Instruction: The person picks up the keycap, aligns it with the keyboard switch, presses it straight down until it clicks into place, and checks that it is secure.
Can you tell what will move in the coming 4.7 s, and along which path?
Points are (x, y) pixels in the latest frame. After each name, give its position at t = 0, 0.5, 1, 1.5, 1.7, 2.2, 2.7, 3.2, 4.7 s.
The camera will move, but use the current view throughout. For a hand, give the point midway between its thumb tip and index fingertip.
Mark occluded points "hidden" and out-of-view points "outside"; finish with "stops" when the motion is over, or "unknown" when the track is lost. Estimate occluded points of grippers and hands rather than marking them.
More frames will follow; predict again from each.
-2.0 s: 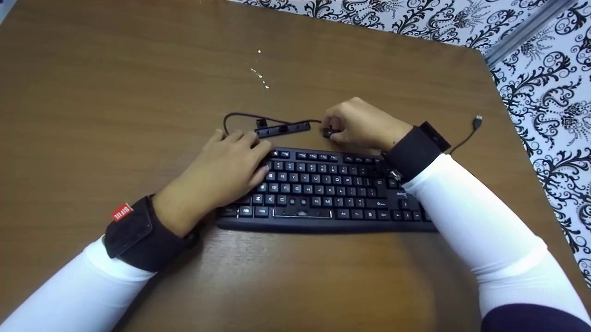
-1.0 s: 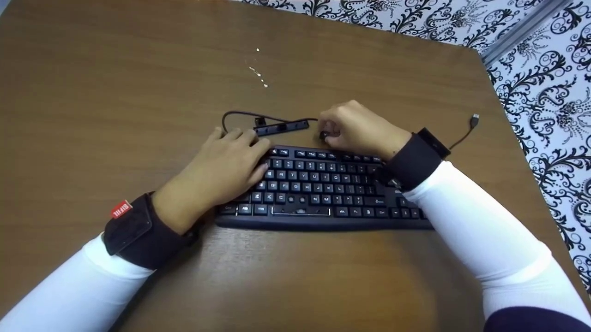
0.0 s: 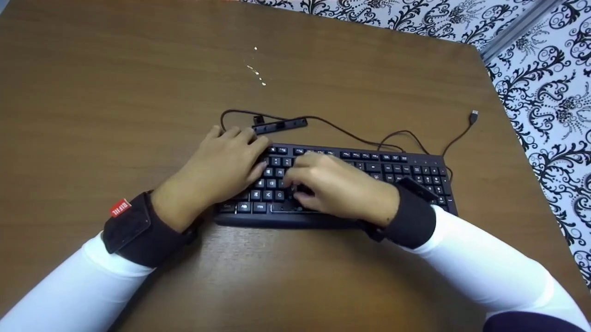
right hand: (292, 193) (291, 201) (289, 201) (291, 200) (292, 200) (290, 160) (271, 123) (259, 119) (304, 114)

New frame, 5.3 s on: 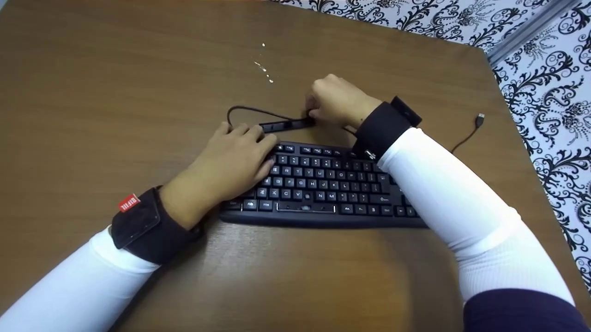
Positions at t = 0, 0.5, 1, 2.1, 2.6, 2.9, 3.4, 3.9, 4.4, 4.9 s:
small black keycap: hidden (315, 108) (317, 108) (318, 106) (314, 114) (310, 135) (314, 180) (312, 194) stops
right hand: (311, 116) (317, 110) (317, 112) (323, 110) (316, 120) (309, 140) (309, 184) (309, 198) stops

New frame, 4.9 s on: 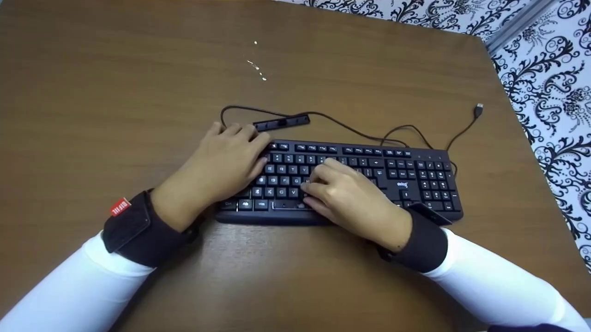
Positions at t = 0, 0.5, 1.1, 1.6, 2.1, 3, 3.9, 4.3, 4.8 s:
long black spacebar keycap: (282, 123) (282, 123) (282, 123) (282, 123) (282, 123) (280, 123) (276, 107) (284, 85) (300, 100)
right hand: (304, 197) (302, 197) (303, 198) (303, 198) (307, 200) (287, 126) (278, 114) (287, 96) (306, 100)

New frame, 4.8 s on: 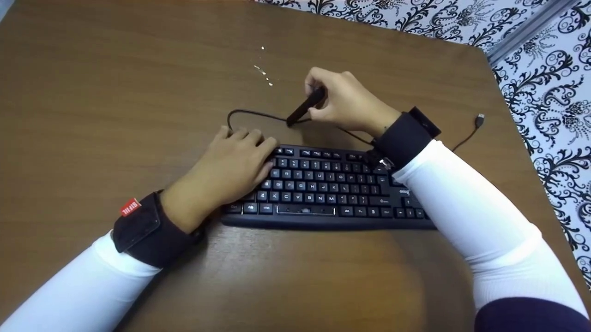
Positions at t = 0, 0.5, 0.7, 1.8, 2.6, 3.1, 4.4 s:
long black spacebar keycap: (307, 106) (313, 119) (315, 121) (316, 193) (308, 210) stops
right hand: (312, 107) (321, 124) (323, 126) (326, 199) (317, 214) (315, 215) (311, 217)

